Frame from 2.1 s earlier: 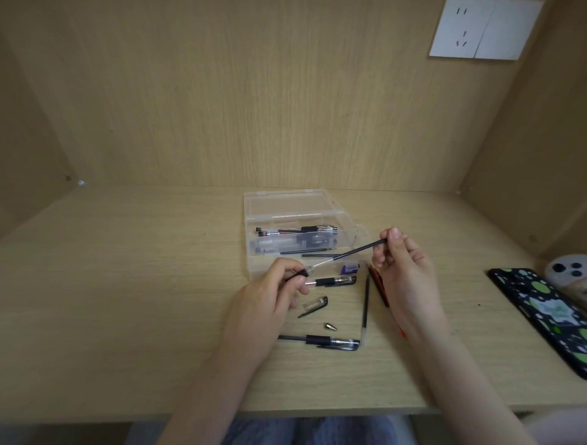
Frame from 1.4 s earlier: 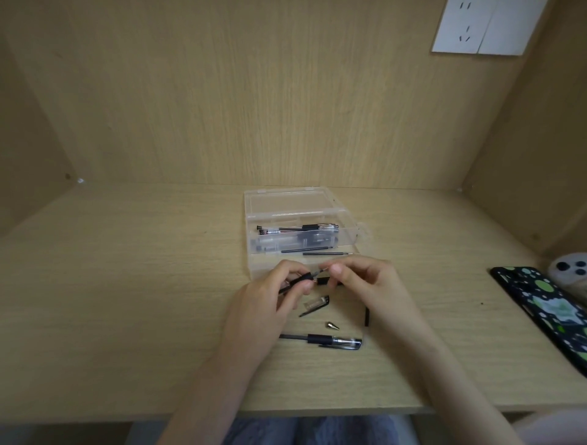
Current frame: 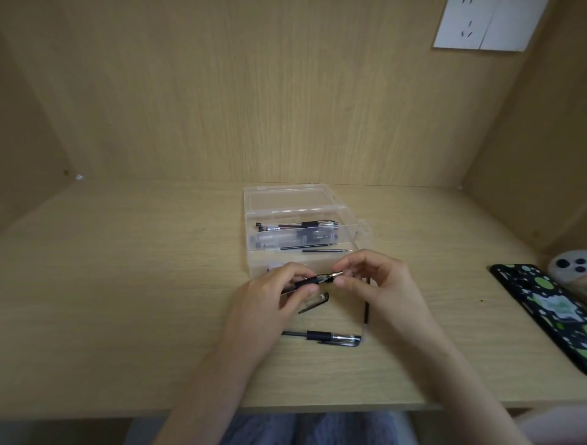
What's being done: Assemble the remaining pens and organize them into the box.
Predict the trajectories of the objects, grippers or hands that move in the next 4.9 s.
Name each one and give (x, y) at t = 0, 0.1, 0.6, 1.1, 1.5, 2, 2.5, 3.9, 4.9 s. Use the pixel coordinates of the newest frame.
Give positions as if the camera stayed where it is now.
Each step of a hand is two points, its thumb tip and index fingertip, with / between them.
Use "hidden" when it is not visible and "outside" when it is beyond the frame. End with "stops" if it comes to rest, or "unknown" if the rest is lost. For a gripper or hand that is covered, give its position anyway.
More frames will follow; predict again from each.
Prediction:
clear pen with black grip: (295, 286) (294, 287) (294, 288) (294, 289) (296, 290) (287, 279) (286, 280) (319, 267) (296, 224)
silver pen tip cone: (335, 274) (332, 276) (331, 276) (328, 279) (330, 282) (321, 266) (320, 267) hidden hidden
clear pen cap with black clip: (316, 302) (316, 302) (316, 302) (316, 302) (316, 302) (313, 303) (337, 266) (364, 262) hidden
left hand: (316, 289)/(316, 278) (316, 289)/(317, 279) (318, 290)/(317, 278) (318, 292)/(317, 279) (321, 293)/(320, 281) (311, 280)/(309, 270) (311, 280)/(309, 271) (297, 263)/(303, 255) (313, 289)/(321, 267)
right hand: (332, 282)/(334, 271) (328, 284)/(330, 274) (325, 283)/(325, 274) (327, 268)/(327, 292) (330, 270)/(336, 287) (320, 293)/(318, 289) (346, 265)/(338, 269) (354, 261)/(349, 256) (327, 214)/(319, 208)

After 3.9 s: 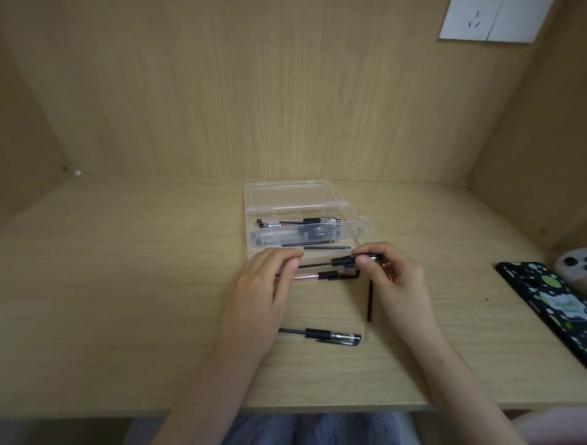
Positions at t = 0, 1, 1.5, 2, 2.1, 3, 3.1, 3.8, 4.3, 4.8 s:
clear pen with black grip: (321, 264) (298, 220) stops
clear pen with black grip: (310, 276) (310, 286) (303, 266) (298, 285) (298, 285) (284, 281) (287, 282) (299, 288) stops
clear pen cap with black clip: (348, 274) (349, 276) (339, 259) (326, 276) (327, 277) (325, 293) (324, 296) stops
silver pen tip cone: hidden hidden hidden hidden hidden (312, 271) (316, 273) (332, 283) stops
left hand: (298, 261)/(305, 252) (314, 286)/(323, 265) (300, 266)/(306, 257) (324, 283)/(319, 279) (323, 283)/(320, 279) (309, 281)/(302, 273) (312, 284)/(305, 274) (328, 293)/(322, 284) stops
right hand: (356, 259)/(351, 254) (329, 211)/(321, 204) (336, 260)/(327, 253) (321, 283)/(321, 273) (322, 282)/(321, 275) (325, 300)/(324, 289) (322, 303)/(321, 283) (326, 290)/(324, 282) (324, 288)/(324, 268) (322, 293)/(322, 272)

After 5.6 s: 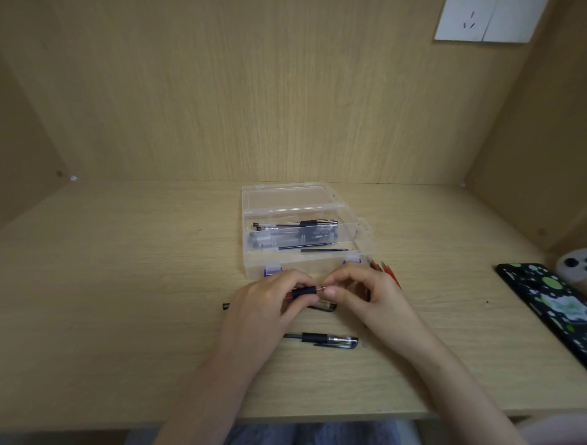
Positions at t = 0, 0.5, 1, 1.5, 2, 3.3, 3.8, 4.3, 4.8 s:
clear pen with black grip: (293, 294) (285, 286) (287, 284) (289, 282) (291, 279) (291, 281) (288, 277) stops
silver pen tip cone: (327, 289) (345, 267) (331, 288) (330, 296) stops
red ink refill: hidden (320, 273) (321, 260) (336, 265) (391, 299) (374, 314) stops
black ink refill: (316, 250) (316, 250) (316, 250) (316, 250) (316, 250) hidden (323, 244) (339, 232) (355, 237)
left hand: (322, 297)/(316, 287) (309, 284)/(316, 264) (300, 275)/(318, 248) (314, 281)/(328, 251) (308, 282)/(312, 270) (305, 284)/(309, 273) (304, 279)/(308, 266) stops
right hand: (322, 291)/(319, 286) (339, 268)/(338, 266) (326, 295)/(324, 288) (357, 252)/(348, 253) (383, 258)/(388, 273) (313, 244)/(337, 263) (326, 248)/(323, 245) (351, 223)/(341, 226) (372, 222)/(364, 230)

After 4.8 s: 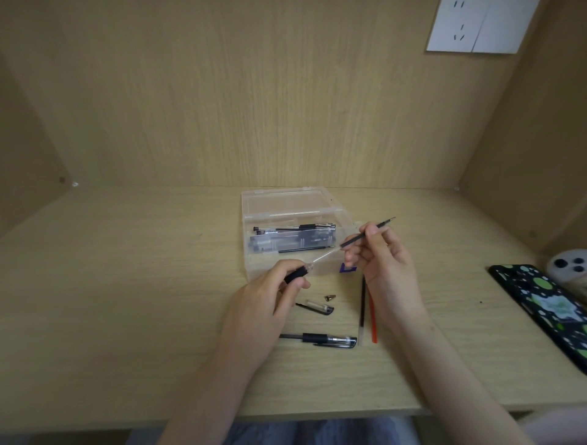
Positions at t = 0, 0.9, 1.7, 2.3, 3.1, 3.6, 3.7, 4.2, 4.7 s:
clear pen cap with black clip: (316, 307) (316, 307) (316, 307) (316, 307) (316, 307) (316, 307) (316, 307) (323, 280) (335, 265)
silver pen tip cone: (329, 297) (329, 297) (333, 268) (325, 278) (321, 282) (324, 281) (322, 277) (312, 258) hidden
left hand: (305, 280)/(309, 265) (300, 276)/(304, 259) (304, 280)/(310, 271) (309, 287)/(315, 276) (311, 290)/(317, 277) (311, 289)/(317, 277) (307, 285)/(312, 273) (292, 274)/(297, 260) (305, 279)/(312, 264)
right hand: (369, 225)/(362, 233) (330, 288)/(326, 280) (331, 272)/(327, 264) (324, 274)/(319, 264) (317, 282)/(318, 282) (320, 277)/(324, 287) (328, 264)/(327, 288) (322, 283)/(326, 274) (334, 265)/(327, 259)

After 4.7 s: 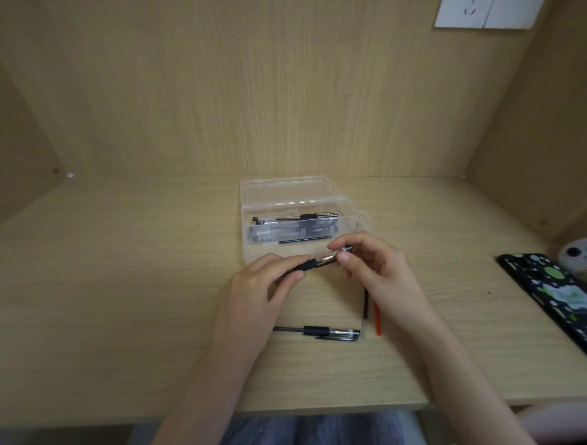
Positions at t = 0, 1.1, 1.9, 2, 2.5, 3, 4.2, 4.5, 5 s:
clear pen with black grip: (293, 270) (314, 243) (293, 218) stops
clear pen cap with black clip: (338, 255) (359, 236) hidden hidden hidden hidden hidden hidden hidden
clear pen with black grip: (302, 329) (302, 329) (295, 300) (291, 295) (290, 290) (277, 279) (292, 290) stops
clear pen cap with black clip: (343, 335) (343, 335) (336, 300) (333, 286) (314, 281) (336, 266) hidden hidden hidden
silver pen tip cone: hidden hidden hidden hidden hidden (304, 268) (328, 285) stops
left hand: (306, 270)/(313, 254) (311, 272)/(315, 261) (335, 305)/(326, 297) (329, 295)/(324, 287) (324, 286)/(314, 284) (314, 282)/(298, 264) (323, 293)/(317, 283) stops
right hand: (336, 255)/(328, 249) (358, 235)/(350, 230) (338, 199)/(325, 194) (334, 214)/(323, 219) (319, 281)/(314, 284) (335, 268)/(335, 266) (321, 292)/(324, 280) (320, 291)/(322, 270) (321, 289)/(320, 281)

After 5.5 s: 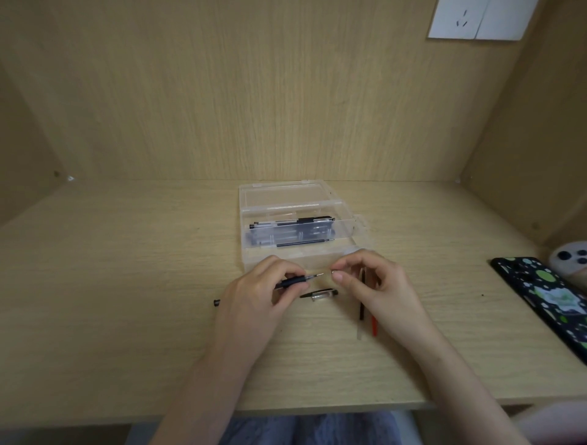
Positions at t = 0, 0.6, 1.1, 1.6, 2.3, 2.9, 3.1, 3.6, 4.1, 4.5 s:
clear pen with black grip: (281, 284) (278, 283) (290, 291) (291, 286) (293, 288) (291, 287) (290, 287) (291, 288) (285, 282) (284, 270)
silver pen tip cone: (335, 272) (322, 304) (349, 306) stops
dark ink refill: hidden hidden hidden (362, 251) (367, 303) stops
black ink refill: (297, 243) (297, 243) (297, 243) (297, 243) (297, 243) hidden hidden hidden (334, 219) (340, 242)
left hand: (309, 285)/(305, 276) (306, 282)/(303, 273) (323, 293)/(318, 283) (313, 289)/(313, 279) (315, 290)/(314, 280) (311, 288)/(311, 281) (312, 287)/(311, 280) (312, 288)/(312, 281) (306, 280)/(307, 274) (292, 268)/(309, 256)
right hand: (331, 276)/(332, 271) (316, 309)/(318, 301) (321, 286)/(319, 280) (398, 225)/(393, 231) (357, 224)/(354, 234) (306, 237)/(328, 258) (306, 243)/(330, 260) (311, 253)/(321, 257) (349, 210)/(343, 207) (380, 213)/(366, 219)

